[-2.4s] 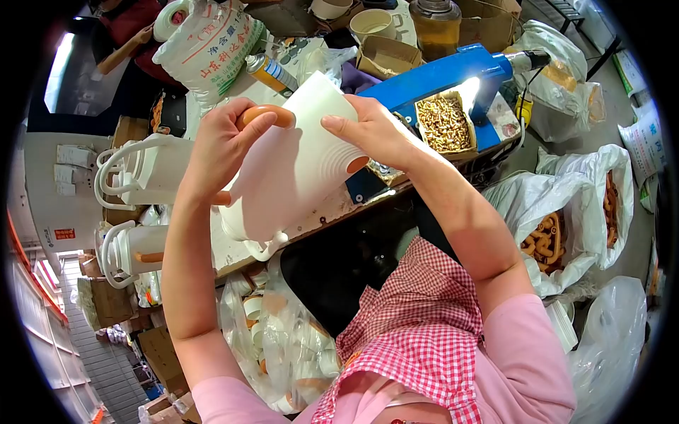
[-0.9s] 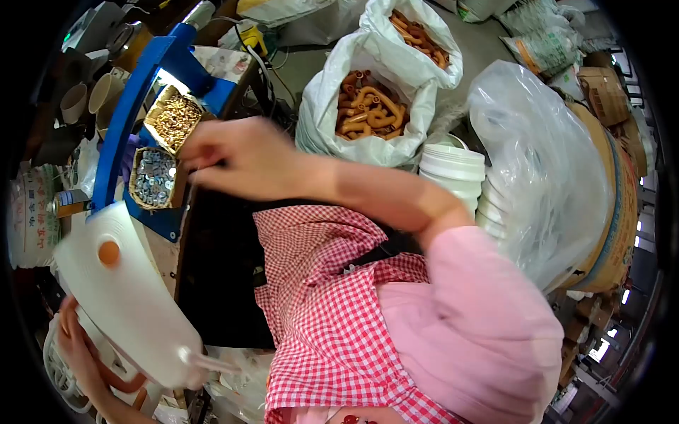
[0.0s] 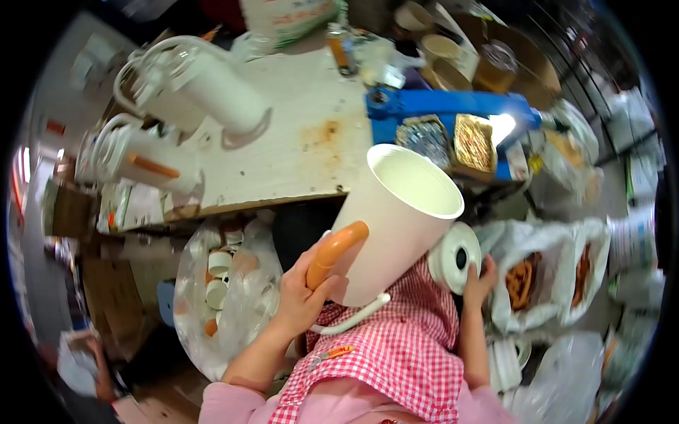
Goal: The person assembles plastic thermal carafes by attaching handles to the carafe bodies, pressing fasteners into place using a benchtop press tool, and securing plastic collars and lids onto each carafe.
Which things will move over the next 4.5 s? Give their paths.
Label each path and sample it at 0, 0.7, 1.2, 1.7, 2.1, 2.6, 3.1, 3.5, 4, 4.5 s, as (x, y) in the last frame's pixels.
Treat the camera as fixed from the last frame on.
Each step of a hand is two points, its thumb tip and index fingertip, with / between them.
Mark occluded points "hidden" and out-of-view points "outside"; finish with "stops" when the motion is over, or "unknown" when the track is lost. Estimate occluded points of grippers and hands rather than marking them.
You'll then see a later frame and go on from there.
white carafe with orange side handle: (384, 231) (402, 247) (399, 248) (381, 265) (166, 172) (153, 177) stops
white threaded carafe base: (456, 258) (479, 209) (472, 211) (497, 232) (219, 195) (197, 189) stops
white carafe body with loop handle: (217, 90) (217, 90) (217, 90) (217, 90) (217, 90) (217, 90) (264, 197) (371, 279) (373, 258) (365, 243)
left hand: (332, 278)/(322, 245) (363, 284)/(358, 261) (372, 297)/(367, 271) (292, 285)/(293, 255) (188, 185)/(186, 182) (170, 54)/(150, 44) (104, 190)/(101, 164) (287, 268)/(282, 252) (306, 271)/(295, 238) (309, 252)/(299, 226)
right hand: (472, 264)/(484, 255) (474, 246)/(487, 196) (454, 227)/(460, 202) (502, 162)/(456, 167) (430, 242)/(424, 246) (402, 232)/(397, 234) (357, 213)/(353, 205) (473, 199)/(470, 206) (463, 133)/(465, 131) (431, 97)/(428, 94)

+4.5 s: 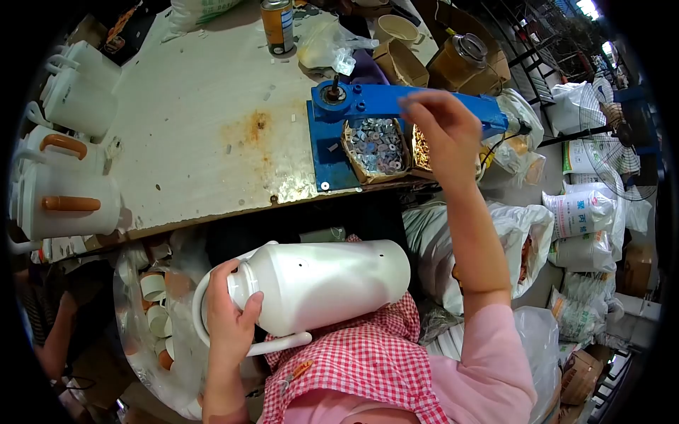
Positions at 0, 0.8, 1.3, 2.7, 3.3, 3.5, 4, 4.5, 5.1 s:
white carafe body with loop handle: (324, 286) (323, 286) (318, 285) (285, 279) (271, 122) (342, 118) (377, 119) (377, 122) (297, 92)
small brass screw: (404, 106) (337, 75) (338, 77) (338, 77) hidden hidden hidden hidden hidden
small silver washer: hidden hidden (368, 144) (338, 76) hidden hidden hidden hidden hidden
left hand: (257, 297)/(237, 265) (260, 298)/(234, 267) (254, 296)/(227, 260) (175, 295)/(176, 278) (115, 157)/(126, 140) (193, 105)/(208, 94) (250, 91)/(262, 81) (262, 91)/(269, 80) (325, 72)/(320, 44)
right hand: (410, 105)/(406, 99) (347, 74)/(343, 65) (373, 148)/(371, 142) (395, 165)/(398, 165) (380, 107)/(371, 94) (447, 119)/(447, 100) (472, 133)/(473, 113) (468, 130)/(465, 113) (487, 265)/(485, 265)

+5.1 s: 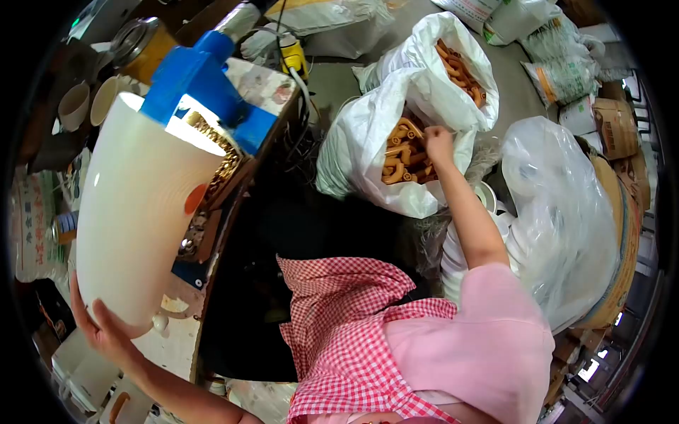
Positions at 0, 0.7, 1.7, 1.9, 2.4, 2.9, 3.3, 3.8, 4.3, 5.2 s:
white carafe body with loop handle: (138, 212) (134, 217) (117, 307) (119, 307) (134, 305) (135, 304) (123, 306) (115, 312) (115, 318) (114, 289)
curved orange handle: hidden (436, 106) (59, 306) (65, 307) (73, 306) (76, 309) (69, 315) (72, 313) (68, 304) (46, 299)
left hand: (90, 297)/(73, 276) (87, 297)/(74, 275) (98, 305)/(78, 300) (101, 305)/(82, 295) (101, 301)/(84, 292) (100, 299)/(82, 292) (104, 300)/(81, 292) (102, 302)/(77, 299) (101, 304)/(77, 301) (55, 340)/(59, 335)
right hand: (428, 130)/(428, 131) (425, 122)/(438, 112) (58, 322)/(61, 290) (61, 312)/(73, 291) (64, 305)/(77, 283) (65, 308)/(78, 285) (81, 320)/(68, 303) (87, 325)/(69, 300) (81, 325)/(68, 291) (212, 122)/(215, 128)

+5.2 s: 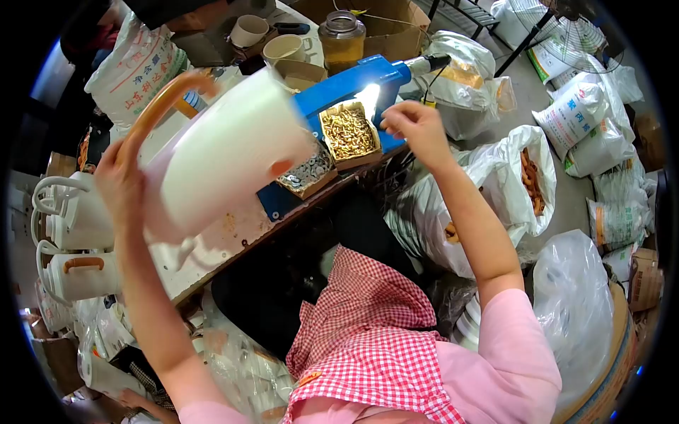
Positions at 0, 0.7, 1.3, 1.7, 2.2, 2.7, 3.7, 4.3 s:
white carafe body with loop handle: (223, 157) (207, 266) (195, 271) (200, 267) stops
curved orange handle: (157, 106) (152, 254) (154, 259) (154, 255) (155, 253) (152, 252) stops
small brass screw: hidden (345, 127) (202, 146) (199, 145) (204, 149) (195, 154) stops
left hand: (130, 135)/(133, 139) (143, 281)/(141, 282) (145, 283)/(143, 283) (144, 280)/(143, 279) stops
right hand: (388, 112)/(384, 117) (347, 132)/(350, 128) (206, 143)/(205, 137) (205, 146)/(205, 141) (208, 141)/(206, 138) (204, 143)/(199, 141) (223, 137)/(221, 129) (280, 219)/(274, 218)

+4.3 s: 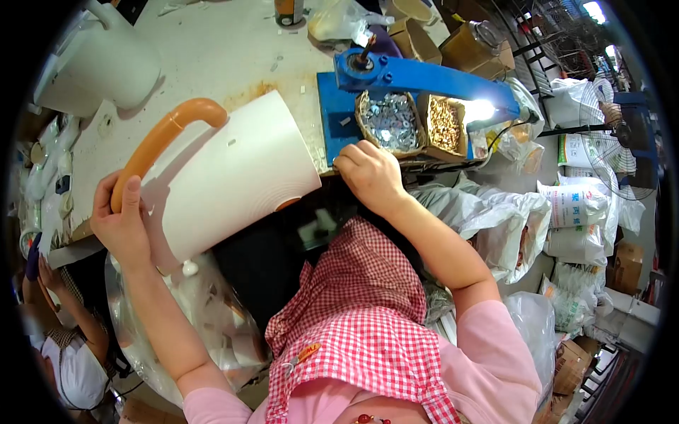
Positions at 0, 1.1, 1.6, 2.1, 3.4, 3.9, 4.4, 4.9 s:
white carafe body with loop handle: (225, 182) (222, 178) (215, 179) (326, 65) (342, 85) (347, 85) (353, 89) (255, 82)
curved orange handle: (159, 135) (160, 142) (149, 142) outside outside (338, 16) (343, 19) (188, 24)
small silver washer: (336, 162) (377, 33) (372, 38) hidden hidden hidden hidden hidden
left hand: (129, 173)/(125, 171) (134, 178)/(129, 179) (123, 182)/(116, 183) (232, 2)/(199, 0) (376, 15)/(344, 11) (390, 38)/(359, 21) (379, 33)/(352, 22) (271, 0)/outside
right hand: (345, 169)/(341, 164) (394, 37)/(393, 34) (377, 83)/(384, 73) (428, 61)/(392, 59) (415, 50)/(390, 49) (417, 48)/(392, 46) (421, 54)/(395, 50) (487, 134)/(483, 124)

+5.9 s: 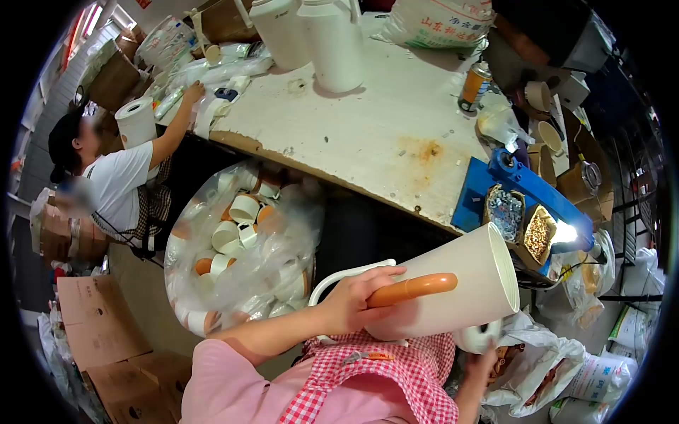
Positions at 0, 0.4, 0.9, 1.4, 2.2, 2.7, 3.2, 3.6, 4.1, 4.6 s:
white carafe body with loop handle: (435, 291) (440, 282) (457, 292) (453, 288) (255, 112) (224, 88) stops
curved orange handle: (408, 288) (416, 281) (421, 300) (424, 308) (245, 128) (229, 93) stops
white threaded carafe base: (477, 334) (485, 327) (522, 278) (515, 283) (326, 152) (252, 121) stops
white carafe body with loop handle: (334, 45) (334, 45) (334, 45) (334, 45) (334, 45) (334, 45) (360, 53) (399, 292) (406, 292) (407, 292)
left hand: (391, 311)/(400, 288) (396, 305)/(405, 274) (399, 314)/(407, 296) (397, 320)/(406, 304) (250, 128)/(252, 119) (298, 28)/(300, 4) outside (359, 254)/(354, 211) (361, 249)/(364, 223) (362, 249)/(366, 221)
right hand: (495, 337)/(498, 334) (485, 326)/(493, 326) (503, 324)/(527, 289) (502, 313)/(519, 288) (526, 250)/(499, 245) (466, 257)/(460, 249) (406, 208)/(432, 189) (462, 310)/(453, 313) (531, 236)/(532, 231) (539, 237)/(544, 237)

